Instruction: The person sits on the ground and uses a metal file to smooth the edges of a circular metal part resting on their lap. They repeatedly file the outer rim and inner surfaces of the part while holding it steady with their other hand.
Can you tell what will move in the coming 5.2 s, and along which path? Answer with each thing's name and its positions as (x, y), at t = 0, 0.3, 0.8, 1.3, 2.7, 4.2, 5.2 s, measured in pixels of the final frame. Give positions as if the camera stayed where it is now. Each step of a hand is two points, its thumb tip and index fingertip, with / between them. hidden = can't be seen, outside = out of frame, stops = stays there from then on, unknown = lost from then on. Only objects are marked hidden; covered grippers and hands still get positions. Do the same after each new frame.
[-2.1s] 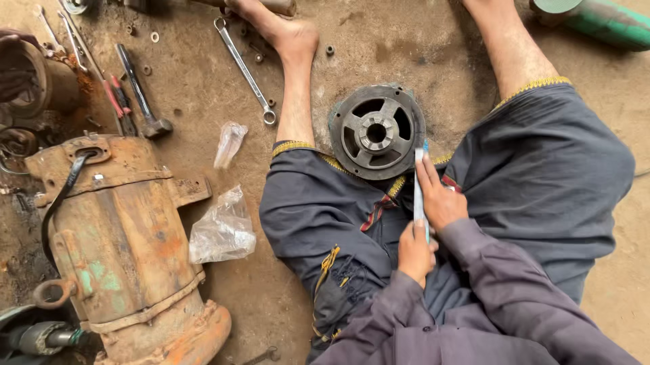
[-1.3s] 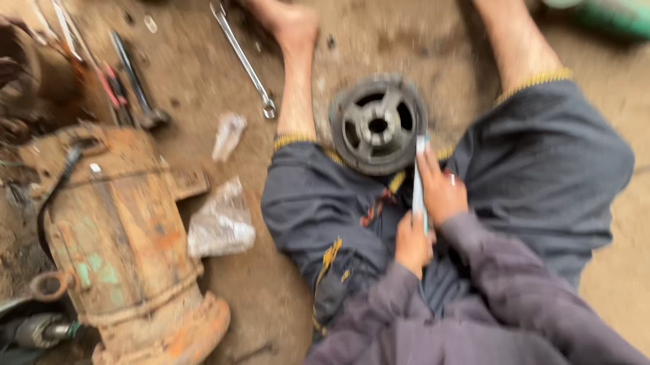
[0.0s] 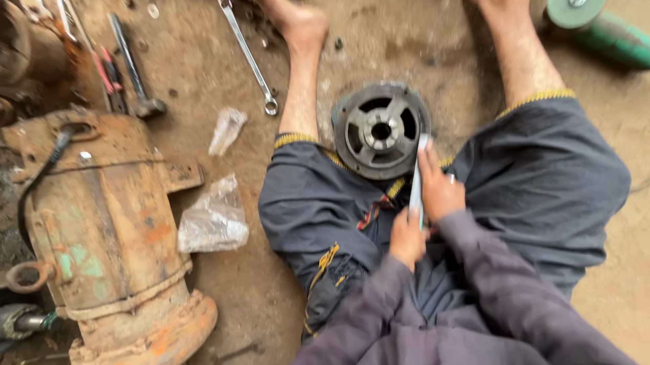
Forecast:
flat metal file with green handle: (416, 189) (420, 193) (419, 196) (421, 167) (426, 218) (426, 204) (432, 202)
round dark metal part with spokes: (381, 131) (381, 131) (381, 131) (381, 131) (381, 131) (384, 134) (399, 135)
left hand: (414, 210)/(424, 219) (419, 212)/(428, 223) (418, 206)/(429, 217) (419, 190)/(430, 202) (423, 237)/(428, 249) (419, 225)/(428, 238) (423, 224)/(434, 237)
right hand: (431, 184)/(425, 152) (439, 184)/(429, 152) (433, 178)/(424, 146) (433, 165)/(427, 130) (422, 190)/(442, 166) (378, 129)/(371, 85) (455, 136)/(484, 113)

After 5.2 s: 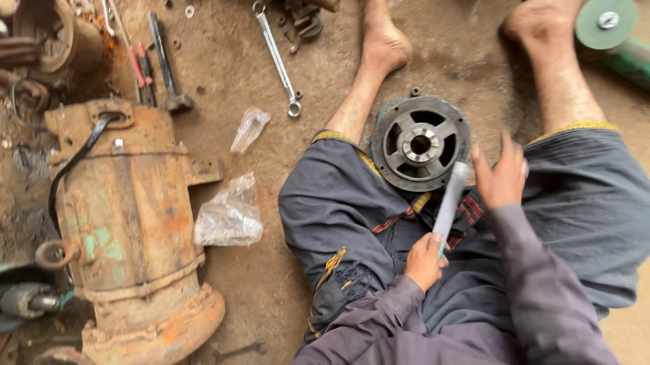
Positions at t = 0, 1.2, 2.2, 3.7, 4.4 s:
flat metal file with green handle: (447, 213) (444, 216) (456, 191) (461, 202) (436, 218)
left hand: (437, 234)/(446, 249) (443, 227)/(452, 241) (455, 216)/(466, 223) (467, 216)/(477, 214) (424, 236)/(433, 253)
right hand: (475, 149)/(505, 128) (462, 196)/(460, 165) (461, 184)/(464, 156) (454, 157)/(470, 151) (445, 186)/(455, 179)

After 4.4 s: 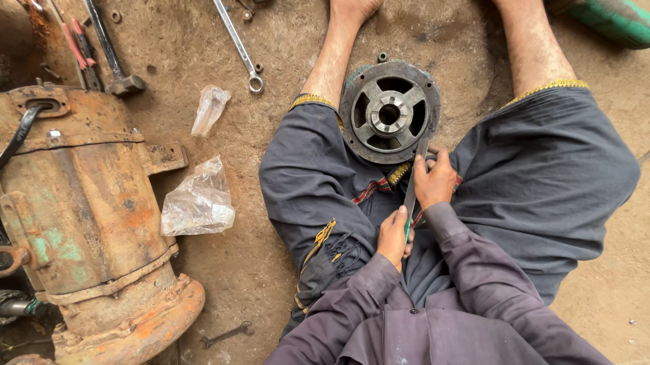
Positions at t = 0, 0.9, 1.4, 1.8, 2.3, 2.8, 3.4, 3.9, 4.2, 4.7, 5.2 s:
flat metal file with green handle: (411, 191) (426, 172) (433, 157) (443, 217) (409, 62) (399, 69) (408, 132) (415, 183) (415, 174) (408, 192) (409, 178)
round dark metal part with spokes: (389, 114) (389, 114) (389, 114) (389, 114) (387, 114) (387, 115) (392, 100) stops
left hand: (401, 209)/(410, 225) (416, 185)/(428, 198) (427, 176)/(439, 184) (383, 52)/(372, 42) outside outside (380, 127)/(369, 113) (406, 201)/(416, 210) (411, 195)/(417, 201) (410, 207)/(416, 215) (403, 199)/(408, 207)
right hand: (419, 157)/(429, 150) (432, 131)/(443, 127) (435, 120)/(445, 116) (443, 169)/(441, 167) (390, 75)/(409, 46) (393, 91)/(404, 56) (466, 96)/(451, 109) (416, 157)/(435, 134) (416, 144)/(433, 128) (410, 151)/(428, 135) (412, 144)/(432, 129)

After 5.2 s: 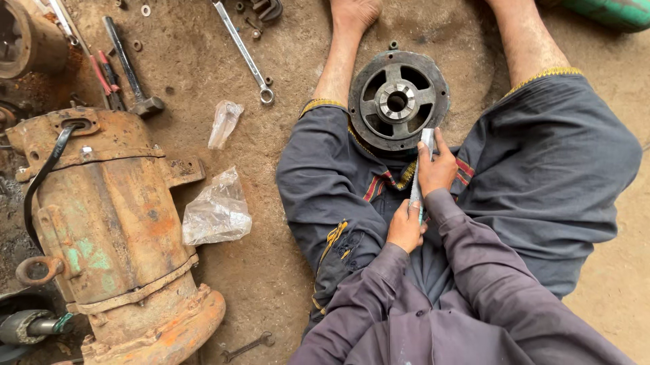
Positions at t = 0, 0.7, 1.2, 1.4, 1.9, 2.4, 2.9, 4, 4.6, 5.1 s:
flat metal file with green handle: (419, 179) (422, 176) (419, 181) (411, 185) (405, 181) (406, 178) (425, 177) (436, 169) (442, 163) (448, 143)
left hand: (415, 200)/(421, 208) (418, 197)/(422, 203) (415, 208)/(422, 215) (409, 208)/(416, 215) (397, 199)/(402, 207) (393, 199)/(401, 205) (422, 188)/(430, 196) (435, 195)/(447, 204) (440, 178)/(451, 182) (453, 175)/(464, 179)
right hand: (420, 145)/(438, 130) (427, 142)/(443, 127) (419, 150)/(436, 135) (414, 150)/(431, 135) (413, 146)/(432, 134) (416, 143)/(435, 132) (432, 129)/(449, 115) (438, 133)/(449, 123) (438, 107)/(448, 96) (437, 108)/(446, 98)

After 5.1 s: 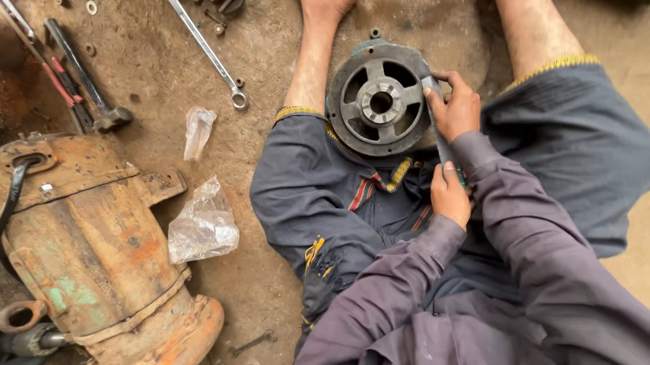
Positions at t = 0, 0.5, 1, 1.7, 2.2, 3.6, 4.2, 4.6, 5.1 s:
flat metal file with green handle: (441, 134) (426, 179) (427, 164) (434, 150) (442, 154) (429, 174) (442, 149) (417, 178) (416, 182)
left hand: (446, 169)/(459, 171) (429, 199)/(439, 199) (420, 179)/(433, 188) (430, 167)/(438, 163) (437, 183)/(449, 181) (429, 194)/(440, 195) (442, 163)/(456, 163) (417, 208)/(420, 214) outside
right hand: (428, 96)/(438, 84) (423, 126)/(434, 111) (431, 104)/(440, 93) (430, 90)/(439, 79) (433, 104)/(441, 92) (432, 113)/(439, 102) (426, 84)/(435, 76) (428, 137)/(434, 138) (417, 113)/(406, 124)

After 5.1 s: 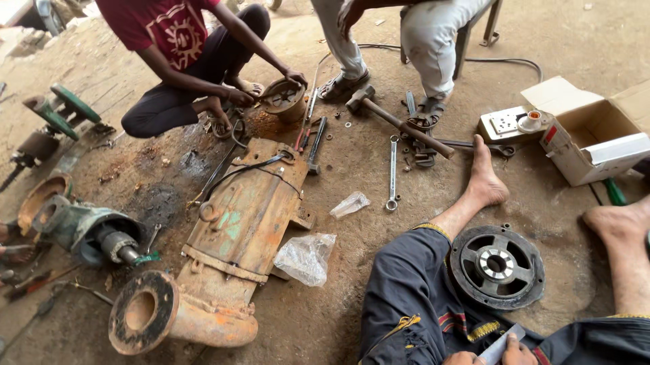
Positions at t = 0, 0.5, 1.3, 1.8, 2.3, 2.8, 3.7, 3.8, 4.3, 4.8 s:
right hand: (514, 304)/(497, 309) (510, 314)/(502, 317) (504, 313)/(498, 313) (446, 281)/(445, 286) (501, 332)/(506, 342) (506, 317)/(522, 314) (515, 320)/(520, 316) (507, 328)/(513, 325) (509, 321)/(512, 319) (520, 316)/(525, 315)

